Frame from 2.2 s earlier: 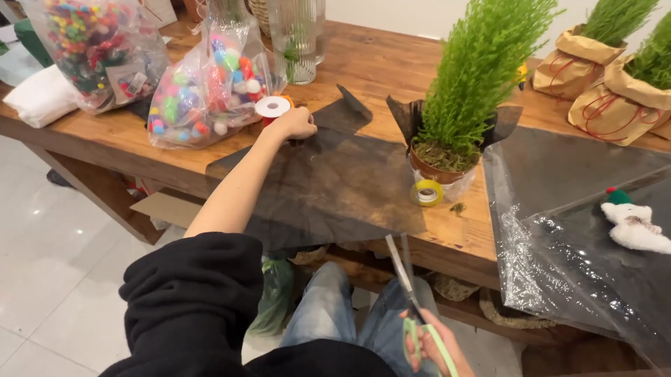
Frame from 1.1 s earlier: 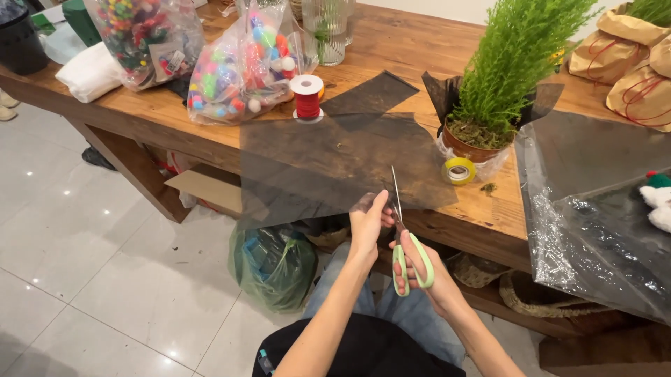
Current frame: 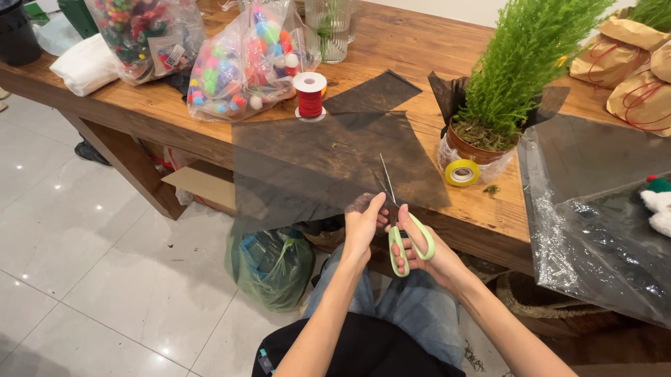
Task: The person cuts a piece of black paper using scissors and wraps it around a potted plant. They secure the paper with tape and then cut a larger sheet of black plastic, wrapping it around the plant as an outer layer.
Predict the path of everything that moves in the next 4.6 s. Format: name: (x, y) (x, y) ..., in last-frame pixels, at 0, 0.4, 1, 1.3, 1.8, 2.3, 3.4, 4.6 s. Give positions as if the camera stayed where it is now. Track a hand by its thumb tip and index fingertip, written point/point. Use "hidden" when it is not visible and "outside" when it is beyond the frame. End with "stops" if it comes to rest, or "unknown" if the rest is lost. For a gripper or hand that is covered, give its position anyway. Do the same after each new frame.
green-handled scissors: (397, 215) (399, 211) (389, 197) (390, 193) (397, 185) (398, 178) (388, 156) (375, 139)
large sheer black paper sheet: (325, 171) (324, 169) (318, 176) (315, 179) (323, 184) (324, 188) (318, 182) (329, 182)
left hand: (382, 194)/(385, 205) (384, 196)/(387, 207) (382, 200)/(384, 207) (382, 199)/(384, 207) (389, 203)/(389, 211) (395, 206)/(395, 214) (391, 209)/(389, 219) (367, 226)/(368, 222)
right hand: (398, 205)/(392, 230) (392, 206)/(389, 236) (387, 188)/(384, 215) (390, 191)/(389, 217) (398, 173)/(396, 201) (398, 165)/(398, 194) (386, 148)/(389, 172) (366, 142)/(373, 156)

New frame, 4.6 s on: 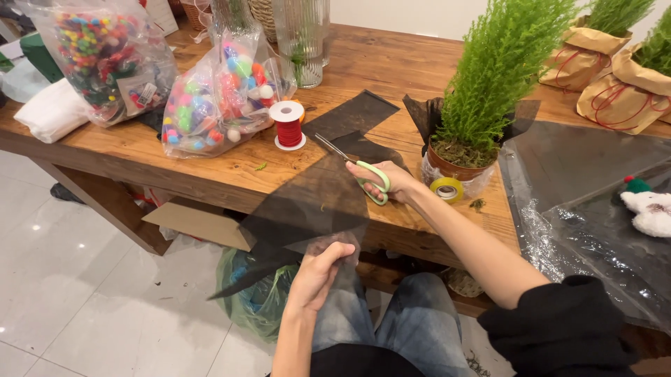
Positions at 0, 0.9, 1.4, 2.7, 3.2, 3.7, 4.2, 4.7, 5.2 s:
large sheer black paper sheet: (309, 215) (375, 230) (422, 273) (474, 284) (473, 291) (465, 245) (489, 247) (513, 250) (446, 201)
left hand: (353, 252)/(353, 249) (407, 188)/(408, 181) (446, 245)/(441, 221) (464, 274)/(472, 264) (460, 271)/(461, 271) (421, 233)/(417, 229) (448, 243)/(444, 243) (451, 257)/(446, 249) (437, 237)/(428, 191)
right hand: (344, 168)/(353, 180) (431, 223)/(426, 220) (459, 265)/(459, 283) (457, 268)/(443, 251) (446, 291)/(446, 276) (482, 278)/(484, 260) (416, 282)/(427, 245) (548, 226)/(556, 200) (465, 232)/(515, 163)

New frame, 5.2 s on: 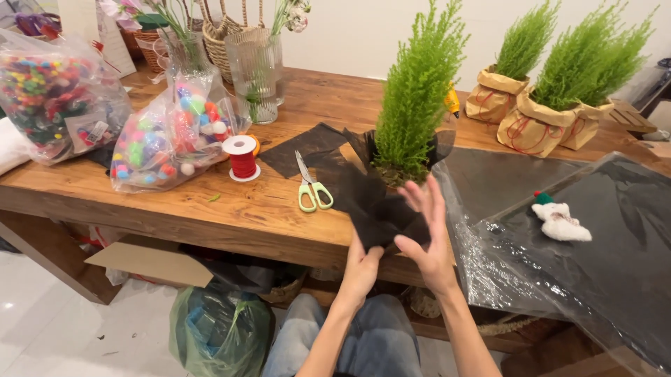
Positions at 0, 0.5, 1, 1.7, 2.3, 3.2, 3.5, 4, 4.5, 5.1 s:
large sheer black paper sheet: (383, 215) (380, 224) (367, 216) (370, 210) (375, 170) (388, 171) (389, 171) (390, 170) stops
left hand: (380, 250)/(371, 208) (393, 251)/(383, 214) (357, 245)/(347, 219) (381, 245)/(363, 209) (376, 197)/(362, 166) (385, 208)/(371, 170) (389, 195)/(369, 165) (376, 185)/(369, 169) (381, 191)/(376, 169) (384, 193)/(381, 173)
right hand: (395, 238)/(432, 178) (397, 213)/(396, 198) (396, 237)/(396, 236) (373, 205)/(371, 200) (407, 179)/(469, 158) (369, 180)/(458, 141) (372, 178)/(461, 138) (372, 204)/(442, 132) (370, 181)/(447, 129) (373, 180)/(442, 131)

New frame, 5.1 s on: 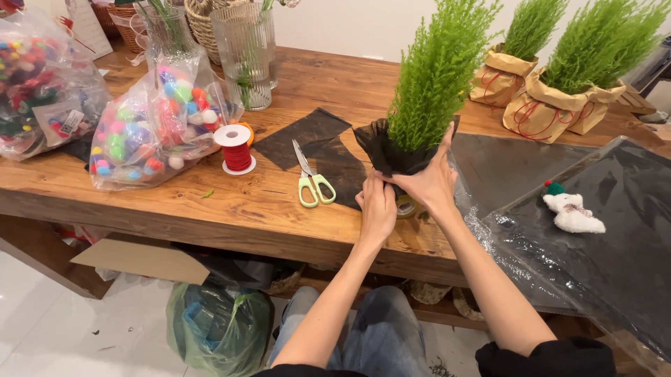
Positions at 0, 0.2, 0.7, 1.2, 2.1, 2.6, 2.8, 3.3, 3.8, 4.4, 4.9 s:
yellow tape roll: (405, 206) (405, 206) (405, 206) (405, 206) (405, 206) (405, 206) (405, 206) (410, 207) (430, 248) (361, 242) (339, 195)
left hand: (387, 186)/(384, 165) (388, 187)/(383, 168) (378, 172)/(381, 149) (373, 174)/(376, 167) (372, 174)/(370, 172) (397, 190)/(385, 165) (394, 190)/(380, 178) (417, 224)/(406, 217) (447, 245)/(430, 255) (378, 236)/(364, 247) (349, 193)/(348, 188)
right hand: (377, 174)/(453, 119) (380, 175)/(451, 124) (384, 174)/(449, 129) (379, 184)/(447, 130) (390, 180)/(445, 134) (389, 181)/(442, 134) (394, 182)/(443, 133) (391, 181)/(440, 133) (393, 177)/(439, 131) (390, 177)/(417, 153) (395, 179)/(421, 143)

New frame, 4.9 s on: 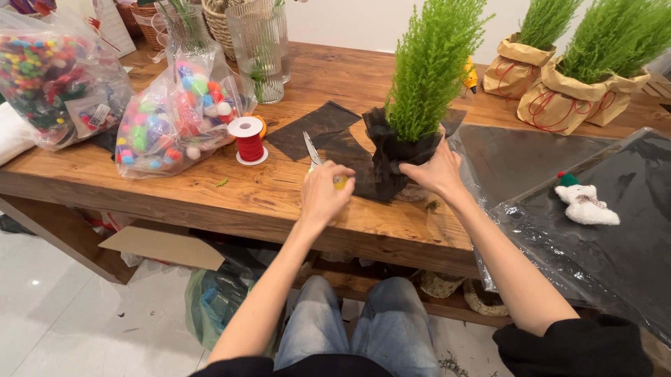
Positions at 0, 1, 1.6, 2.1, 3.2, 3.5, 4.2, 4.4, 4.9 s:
large sheer black paper sheet: (396, 152) (397, 150) (399, 161) (425, 175) (463, 189) (464, 188) (466, 163) (476, 167) (482, 165)
potted cypress in brown pot: (419, 105) (418, 100) (408, 109) (440, 113) (461, 126) (461, 124) (447, 117) (459, 120) (459, 120)
yellow tape roll: (340, 181) (360, 145) (346, 149) (372, 174) (371, 176) (370, 162) (378, 175) (399, 190) (397, 192)
left hand: (353, 182)/(353, 177) (370, 146)/(370, 145) (369, 161)/(368, 143) (394, 184)/(391, 161) (386, 186)/(372, 187) (382, 171)/(368, 168) (395, 184)/(381, 185) (417, 194)/(395, 195) (412, 199)/(394, 201)
right hand: (399, 169)/(425, 133) (391, 164)/(430, 119) (400, 184)/(432, 119) (426, 196)/(471, 145) (433, 208)/(440, 190) (434, 210)/(438, 195) (436, 198)/(458, 170) (410, 202)/(460, 166) (413, 191)/(453, 166)

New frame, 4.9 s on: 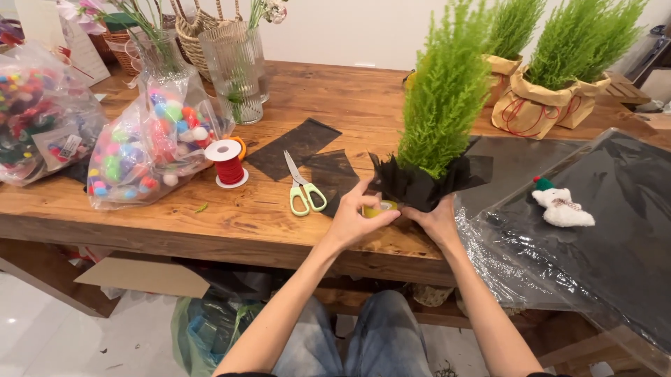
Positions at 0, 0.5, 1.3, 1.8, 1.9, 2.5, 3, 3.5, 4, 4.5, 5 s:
large sheer black paper sheet: (461, 176) (460, 174) (458, 155) (457, 155) (458, 154) (418, 151) stops
potted cypress in brown pot: (435, 134) (434, 131) (437, 130) (431, 132) (433, 132) (403, 118) stops
yellow tape roll: (379, 209) (362, 189) (395, 217) (376, 196) (379, 191) (354, 175) (367, 188) stops
plastic pack of black sheets: (589, 236) (589, 236) (589, 236) (589, 236) (589, 236) (589, 236) (638, 231) (627, 228) stops
left hand: (394, 216)/(377, 218) (380, 198)/(364, 197) (415, 221)/(394, 221) (390, 199)/(369, 194) (391, 194)/(372, 191) (357, 183)/(347, 171) (540, 244)/(558, 229) (560, 188)/(556, 190) (534, 218)/(537, 219) (532, 219)/(541, 211) (515, 227)/(522, 214)
right hand: (396, 206)/(433, 179) (401, 203)/(419, 179) (390, 208)/(429, 179) (395, 206)/(427, 179) (395, 205)/(427, 179) (397, 215)/(441, 170) (586, 307)/(583, 273) (645, 258)/(649, 258) (656, 247)/(654, 245) (654, 244)/(651, 241) (656, 246)/(657, 242)

